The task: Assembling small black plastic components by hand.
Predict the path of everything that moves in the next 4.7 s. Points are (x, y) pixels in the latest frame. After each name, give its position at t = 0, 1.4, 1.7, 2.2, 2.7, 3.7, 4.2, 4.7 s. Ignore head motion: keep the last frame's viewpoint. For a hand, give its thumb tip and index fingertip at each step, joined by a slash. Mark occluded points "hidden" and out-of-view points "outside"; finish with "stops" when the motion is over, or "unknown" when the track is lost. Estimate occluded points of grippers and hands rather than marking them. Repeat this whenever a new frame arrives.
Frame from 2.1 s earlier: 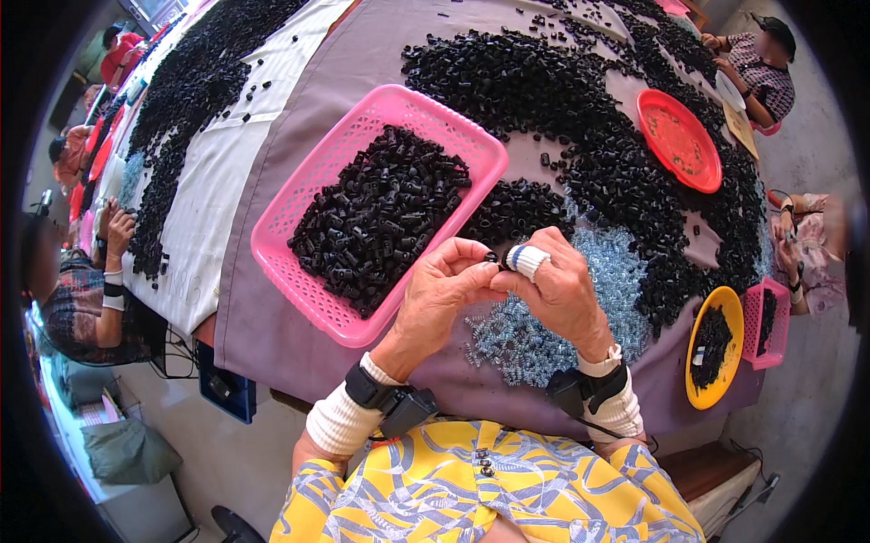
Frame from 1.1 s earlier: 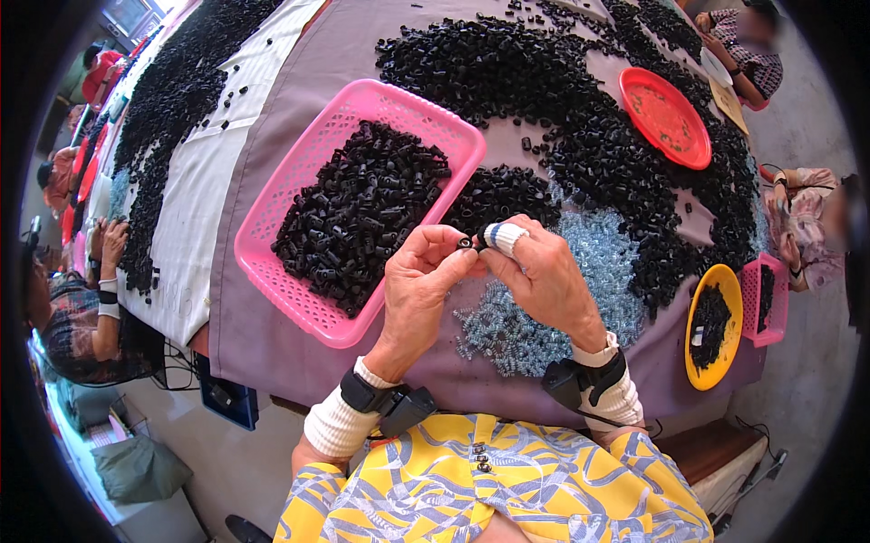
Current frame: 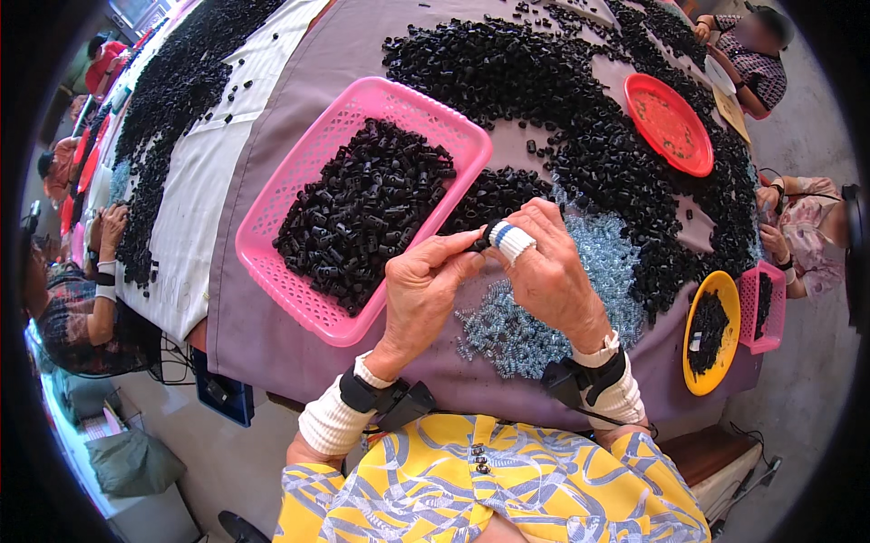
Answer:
left hand: (474, 259)/(475, 232) (471, 270)/(478, 248) (470, 265)/(476, 244) (468, 244)/(478, 238) (459, 242)/(476, 252) (392, 213)/(382, 192) (391, 242)/(391, 225) (455, 269)/(455, 249)
right hand: (496, 253)/(499, 245) (499, 269)/(504, 262) (496, 267)/(499, 261) (475, 262)/(493, 243) (474, 262)/(491, 246) (473, 274)/(478, 264) (453, 282)/(446, 277) (476, 274)/(480, 247)

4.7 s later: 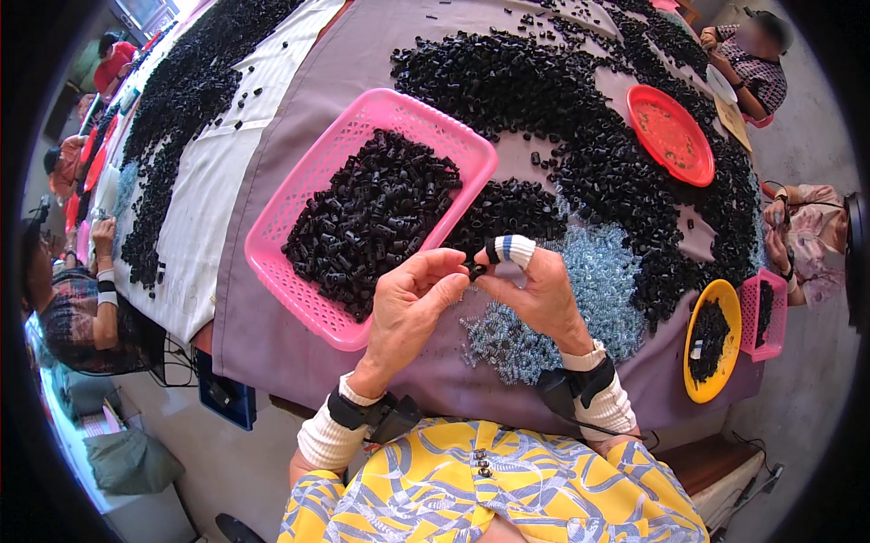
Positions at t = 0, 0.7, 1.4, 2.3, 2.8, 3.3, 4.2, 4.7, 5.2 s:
small black plastic socket: (474, 271) (450, 251) (471, 271) (431, 242) (417, 243) (421, 242) (420, 242) (421, 243) (459, 250)
left hand: (461, 277)/(461, 257) (437, 248)/(446, 239) (465, 282)/(470, 261) (434, 252)/(436, 231) (420, 250)/(421, 229) (425, 250)/(427, 232) (422, 249)/(426, 232) (423, 250)/(426, 233) (461, 258)/(466, 240)
right hand: (481, 282)/(485, 256) (481, 289)/(484, 286) (496, 275)/(504, 267) (478, 260)/(486, 247) (447, 303)/(440, 296) (508, 268)/(504, 261) (477, 285)/(474, 283) (439, 287)/(438, 285) (485, 261)/(480, 249)

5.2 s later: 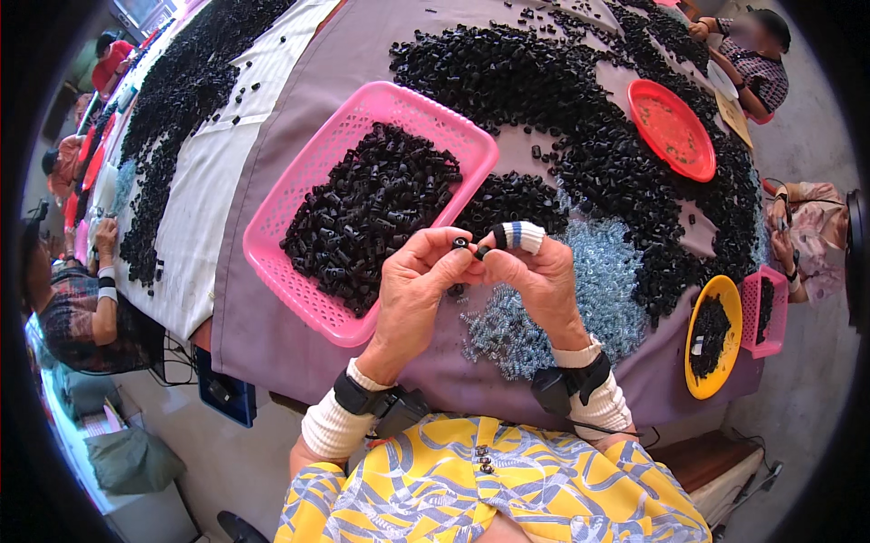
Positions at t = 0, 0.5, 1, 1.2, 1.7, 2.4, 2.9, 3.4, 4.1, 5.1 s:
small black plastic socket: (459, 244) (471, 244) (479, 241) (477, 241) (471, 243) (462, 244) (459, 245) (464, 243) (476, 248) (471, 249)
small black plastic cap: (481, 252) (485, 248) (492, 237) (488, 238) (480, 239) (470, 241) (466, 242) (472, 242) hidden hidden
left hand: (462, 252)/(467, 235) (475, 254)/(476, 236) (478, 253)/(480, 227) (477, 251)/(478, 227) (469, 256)/(472, 231) (460, 259)/(464, 236) (454, 257)/(460, 233) (461, 251)/(466, 233) (460, 238)/(481, 246) (454, 243)/(467, 242)
right hand: (486, 256)/(481, 243) (492, 256)/(496, 247) (499, 244)/(510, 234) (496, 246)/(507, 235) (491, 249)/(497, 242) (481, 259)/(486, 249) (477, 256)/(477, 244) (475, 258)/(480, 242) (474, 260)/(489, 241) (469, 266)/(488, 238)

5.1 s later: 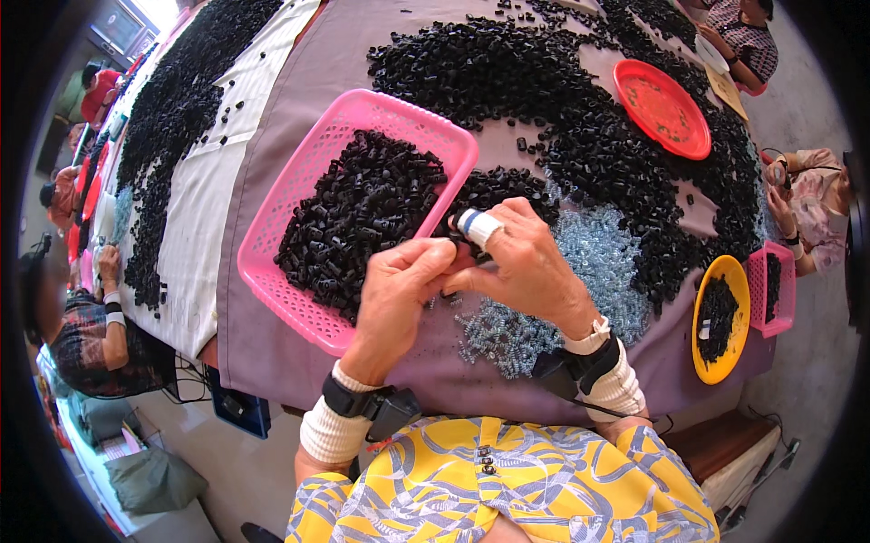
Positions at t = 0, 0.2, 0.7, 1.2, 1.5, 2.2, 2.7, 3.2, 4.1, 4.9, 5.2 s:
small black plastic socket: (455, 251) (389, 228) hidden hidden hidden hidden hidden hidden hidden hidden hidden
small black plastic socket: hidden hidden hidden hidden hidden hidden hidden hidden (449, 313) (455, 279) (462, 271)
left hand: (437, 246)/(451, 244) (396, 246)/(380, 215) (391, 278)/(393, 236) (400, 283)/(395, 241) (406, 288)/(396, 248) (450, 313)/(451, 281) (451, 321)/(447, 302) (466, 298)/(463, 279) (452, 320)/(449, 314) (460, 285)/(455, 278) (465, 275)/(459, 266)
right hand: (455, 269)/(472, 238) (492, 224)/(505, 198) (456, 213)/(463, 180) (438, 275)/(429, 230) (481, 270)/(458, 239) (501, 244)/(504, 230) (497, 250)/(503, 249) (506, 272)/(508, 265) (482, 239)/(477, 227) (484, 279)/(489, 270) (480, 266)/(495, 261)

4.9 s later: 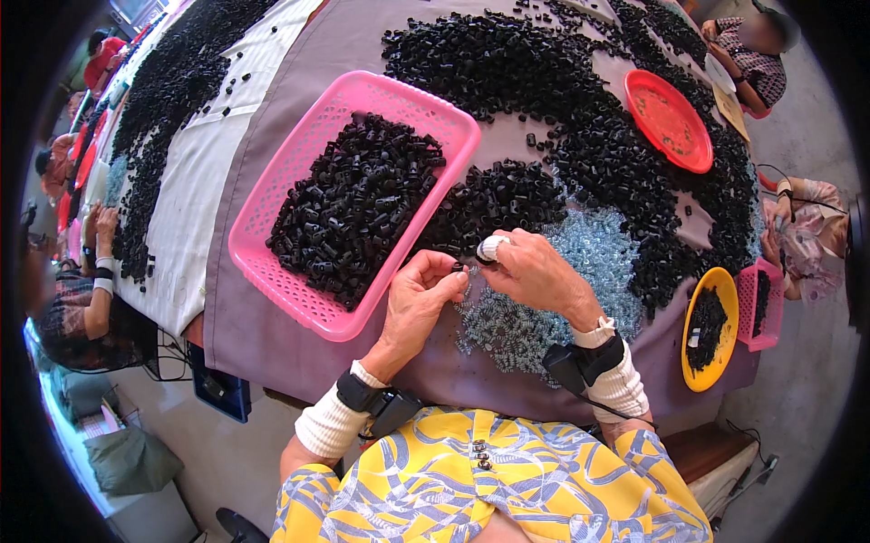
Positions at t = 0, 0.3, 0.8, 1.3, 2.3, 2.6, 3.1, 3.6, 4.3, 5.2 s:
small black plastic socket: (457, 269) (464, 261) (467, 255) (466, 256) (463, 262) (460, 257) (470, 254) (450, 227) (444, 223) (463, 264)
left hand: (461, 275)/(456, 268) (468, 265)/(462, 255) (471, 260)/(464, 252) (468, 259)/(462, 251) (471, 265)/(462, 259) (467, 261)/(458, 254) (475, 263)/(471, 249) (454, 233)/(452, 218) (449, 233)/(443, 219) (471, 273)/(466, 261)
right hand: (485, 271)/(491, 262) (485, 257)/(499, 253) (485, 262)/(498, 257) (492, 258)/(502, 253) (491, 263)/(496, 255) (485, 267)/(486, 258) (491, 252)/(495, 239) (465, 224)/(470, 210) (491, 242)/(489, 231) (508, 232)/(514, 227)

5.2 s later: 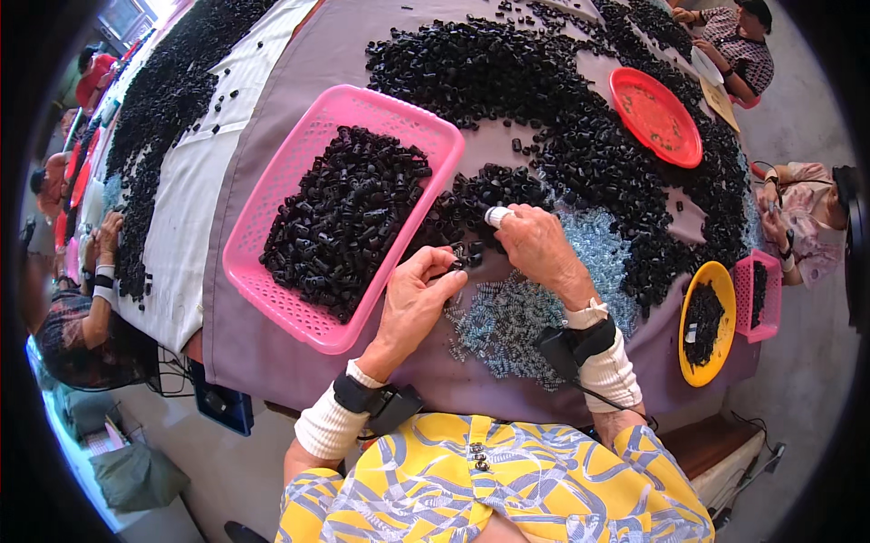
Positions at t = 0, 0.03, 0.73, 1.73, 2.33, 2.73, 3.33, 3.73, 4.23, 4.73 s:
small black plastic socket: (454, 267) (455, 268) (454, 264) (446, 262) (463, 266) (446, 265) (468, 263) (474, 266) (458, 259) (488, 262)
left hand: (462, 276)/(457, 265) (461, 279)/(456, 268) (460, 275)/(456, 261) (452, 271)/(448, 256) (472, 279)/(467, 263) (451, 275)/(449, 258) (471, 271)/(468, 262) (476, 275)/(474, 261) (461, 269)/(455, 256) (490, 275)/(489, 265)
right hand: (498, 234)/(504, 228) (500, 232)/(506, 227) (472, 273)/(461, 250) (458, 295)/(446, 268) (461, 261)/(455, 219) (454, 302)/(448, 271) (481, 190)/(469, 178) (484, 246)/(475, 226) (532, 236)/(524, 228) (523, 240)/(513, 236)

